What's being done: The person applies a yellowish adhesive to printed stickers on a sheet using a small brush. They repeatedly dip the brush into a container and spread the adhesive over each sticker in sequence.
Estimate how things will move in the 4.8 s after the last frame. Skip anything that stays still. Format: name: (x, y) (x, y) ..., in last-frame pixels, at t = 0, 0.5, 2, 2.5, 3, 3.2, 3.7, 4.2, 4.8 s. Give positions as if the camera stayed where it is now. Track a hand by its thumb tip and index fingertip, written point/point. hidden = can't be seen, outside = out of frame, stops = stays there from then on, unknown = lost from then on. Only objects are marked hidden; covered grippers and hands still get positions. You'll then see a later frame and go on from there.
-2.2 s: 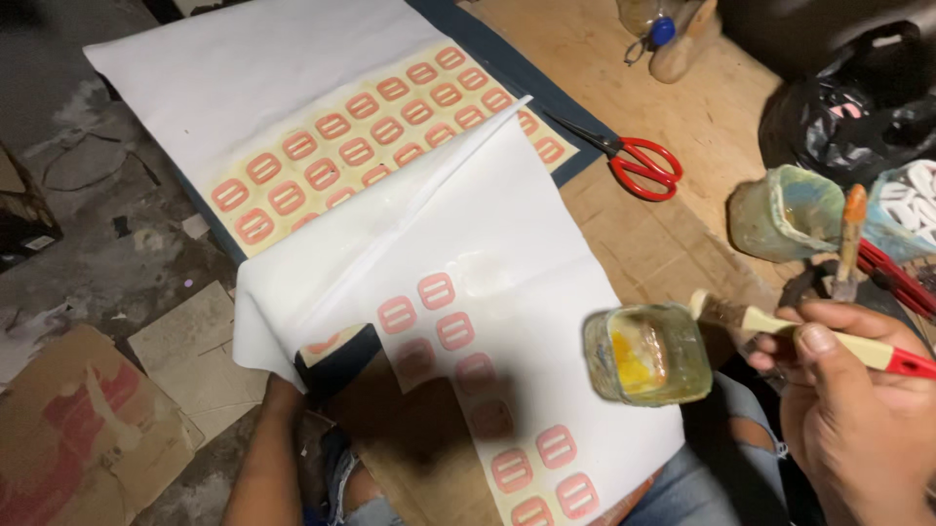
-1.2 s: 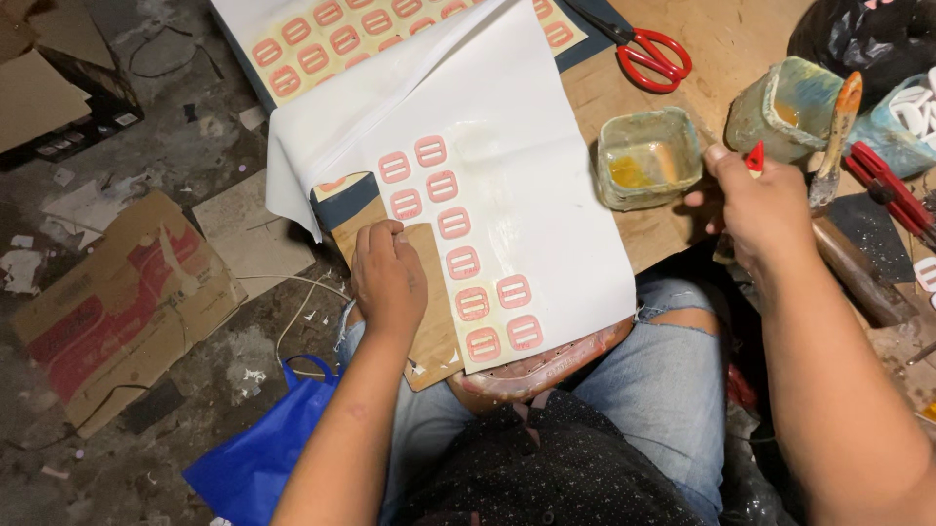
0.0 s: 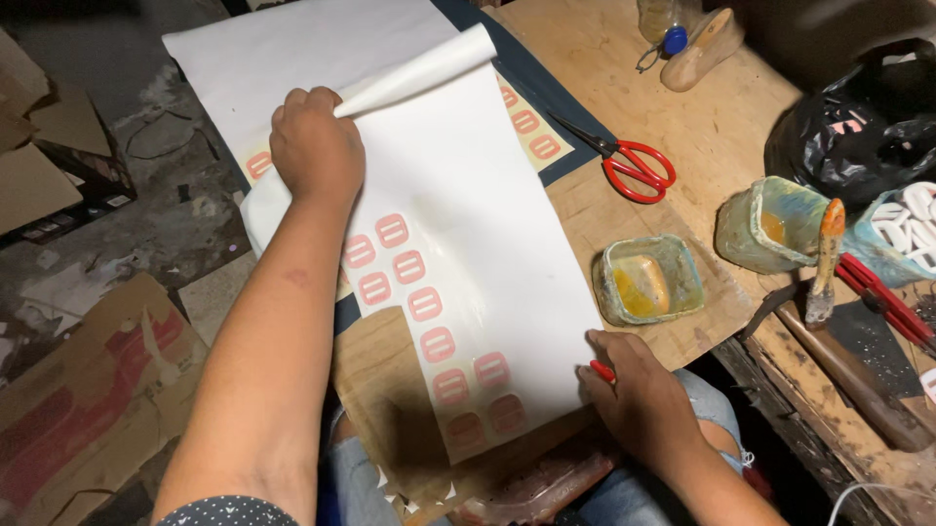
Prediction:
small brush with cream and red handle: (601, 371) (739, 325) (556, 320) (520, 310) (651, 247) (665, 252) (689, 286) (491, 301) (519, 298)
white sheet with pink buckle stickers: (446, 241) (437, 257) (424, 270) stops
left hand: (340, 114)/(339, 95) (388, 305)/(373, 295) (399, 395)/(404, 378) (402, 399)/(405, 381) (401, 401)/(392, 387) (407, 421)/(351, 396) (459, 488)/(443, 441) (457, 485)/(454, 445) (458, 487)/(455, 444)
right hand: (587, 377)/(597, 340) (777, 301)/(733, 295) (544, 325)/(545, 316) (502, 318)/(516, 313) (627, 242)/(640, 238) (650, 257)/(667, 239) (674, 285)/(674, 286) (482, 312)/(491, 297) (505, 309)/(520, 292)

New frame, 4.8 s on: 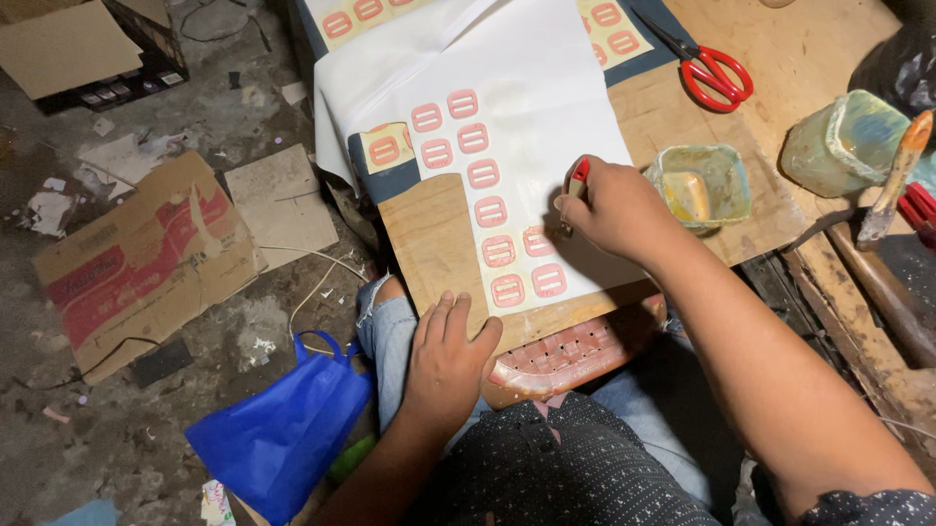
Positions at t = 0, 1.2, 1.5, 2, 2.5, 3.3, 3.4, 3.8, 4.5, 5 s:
small brush with cream and red handle: (573, 193) (694, 186) (731, 185) (719, 181) (761, 188) (578, 228) (576, 237) (567, 246) (583, 282) (580, 267)
left hand: (490, 358)/(494, 318) (492, 345)/(485, 331) (490, 335)/(481, 323) (483, 339)/(483, 324) (488, 355)/(488, 332) (494, 366)/(495, 323) (494, 366)/(494, 325) (497, 372)/(496, 325) (495, 374)/(496, 328) (495, 381)/(493, 342)
right hand: (559, 201)/(575, 188) (675, 195)/(695, 180) (707, 191)/(717, 185) (704, 188)/(723, 172) (777, 171)/(772, 174) (563, 225)/(575, 227) (562, 236)/(575, 238) (555, 257)/(560, 253) (578, 296)/(574, 280) (576, 282)/(576, 266)

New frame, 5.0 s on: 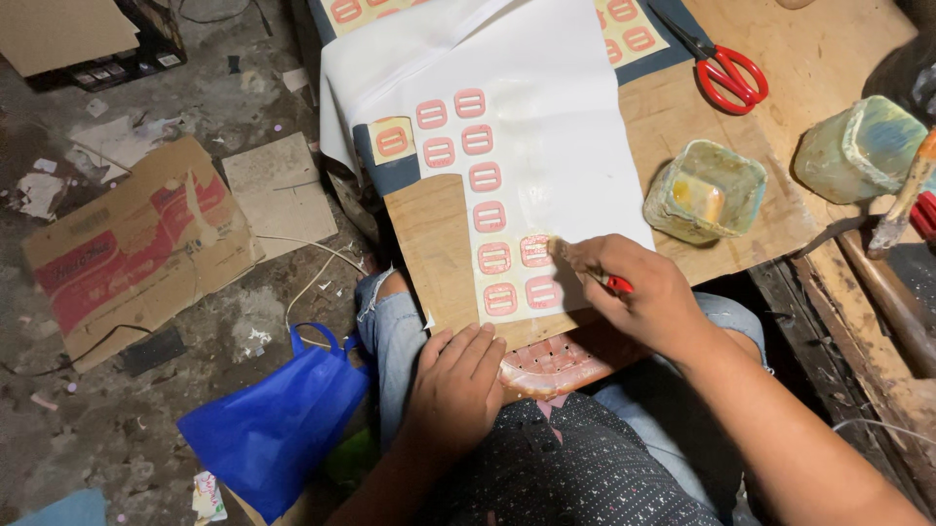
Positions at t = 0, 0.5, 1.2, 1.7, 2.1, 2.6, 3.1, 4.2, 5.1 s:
small brush with cream and red handle: (588, 267) (579, 254) (589, 254) (585, 254) (584, 248) (575, 236) (562, 257) (601, 242) (647, 183)
right hand: (583, 282)/(584, 266) (575, 266)/(564, 254) (583, 266)/(579, 254) (574, 259)/(579, 253) (575, 254)/(579, 246) (571, 233)/(572, 233) (549, 266)/(556, 257) (585, 243)/(592, 245) (628, 190)/(638, 181)

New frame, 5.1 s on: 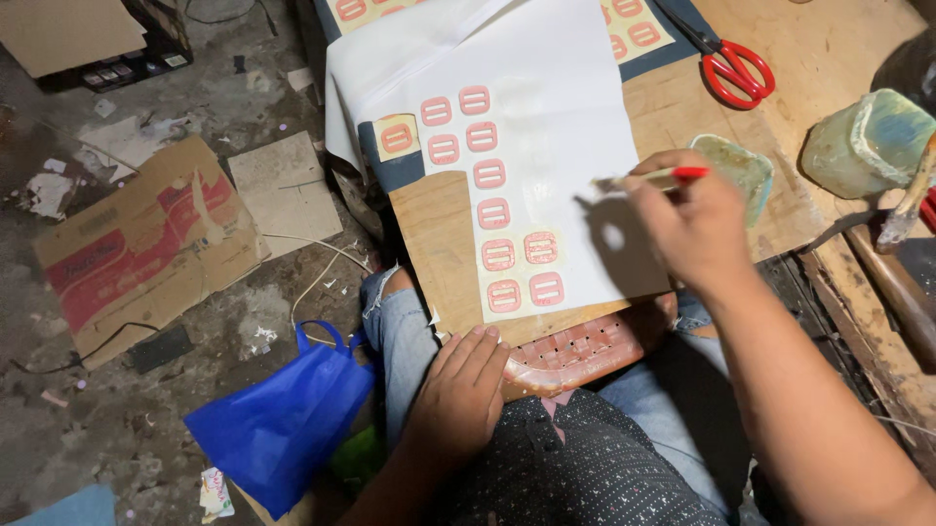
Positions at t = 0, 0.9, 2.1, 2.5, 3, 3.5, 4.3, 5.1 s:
small brush with cream and red handle: (651, 180) (778, 175) (546, 270) (799, 129) (762, 151) (622, 255) (583, 244) (577, 329)
left hand: (495, 386)/(502, 343) (440, 275)/(387, 247) (447, 266)/(446, 267) (445, 268)/(446, 268) (445, 268)/(453, 260) (459, 284)/(452, 266) (472, 297)/(458, 268) (483, 309)/(444, 274)
right hand: (632, 187)/(642, 178) (760, 175)/(775, 167) (546, 286)/(538, 274) (774, 138)/(788, 127) (744, 146)/(761, 139) (612, 249)/(613, 258) (571, 247)/(576, 245) (568, 341)/(568, 324)

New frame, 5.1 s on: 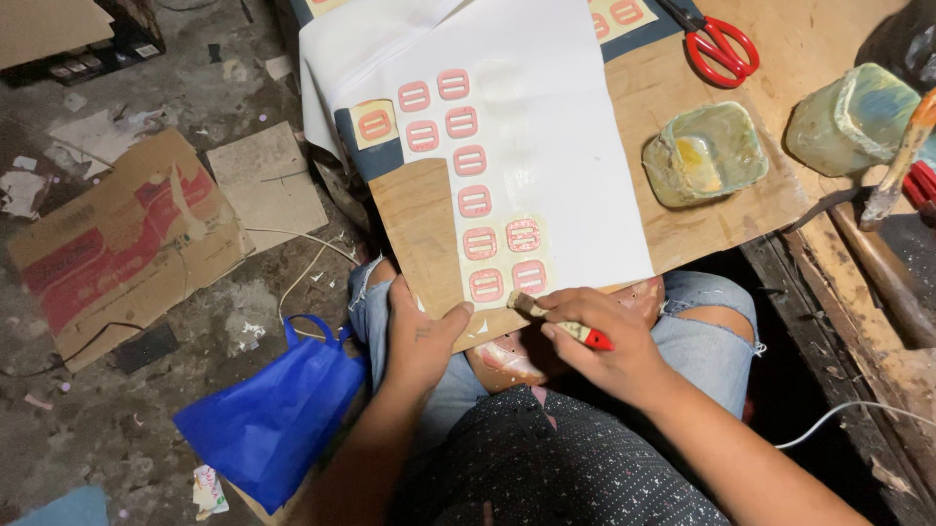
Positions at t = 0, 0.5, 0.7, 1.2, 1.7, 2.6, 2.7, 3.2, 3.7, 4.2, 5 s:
small brush with cream and red handle: (562, 321) (551, 336) (576, 337) (570, 334) (592, 312) (742, 138) (730, 141) (639, 227) (563, 250) (745, 170) (796, 153)
right hand: (553, 333)/(553, 316) (547, 360)/(537, 341) (569, 354)/(563, 335) (563, 346)/(558, 327) (579, 314)/(582, 302) (713, 134)/(740, 135) (700, 141)/(726, 140) (633, 225)/(636, 221) (545, 252)/(554, 251) (714, 177)/(726, 174) (792, 140)/(789, 146)

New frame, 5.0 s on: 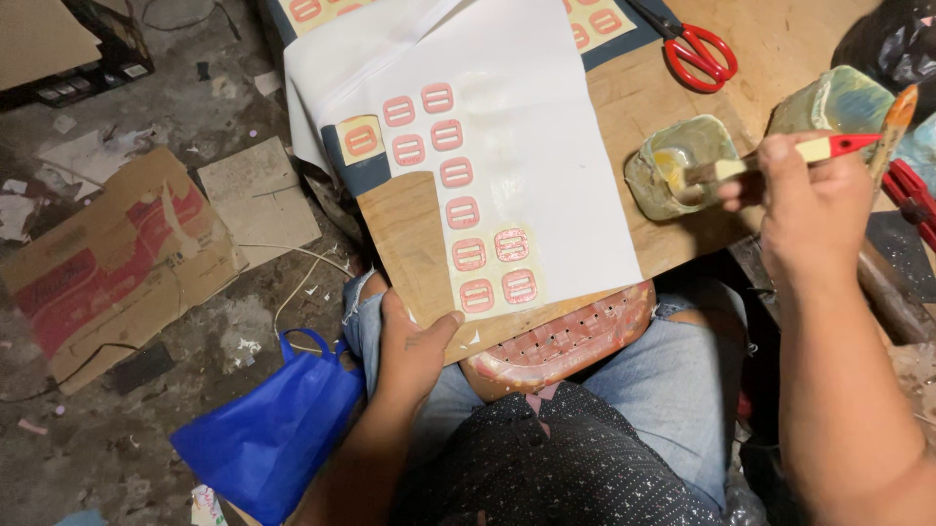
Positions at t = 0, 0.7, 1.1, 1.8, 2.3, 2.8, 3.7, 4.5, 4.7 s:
small brush with cream and red handle: (775, 158) (561, 277) (566, 305) (560, 308) (567, 289) (579, 279) (565, 282) (548, 290) (519, 311)
right hand: (771, 145)/(768, 150) (551, 287)/(555, 275) (560, 318)/(557, 305) (556, 314)/(551, 310) (563, 299)/(556, 295) (565, 289)/(567, 284) (549, 281)/(557, 282) (536, 299)/(537, 288) (513, 323)/(511, 312)

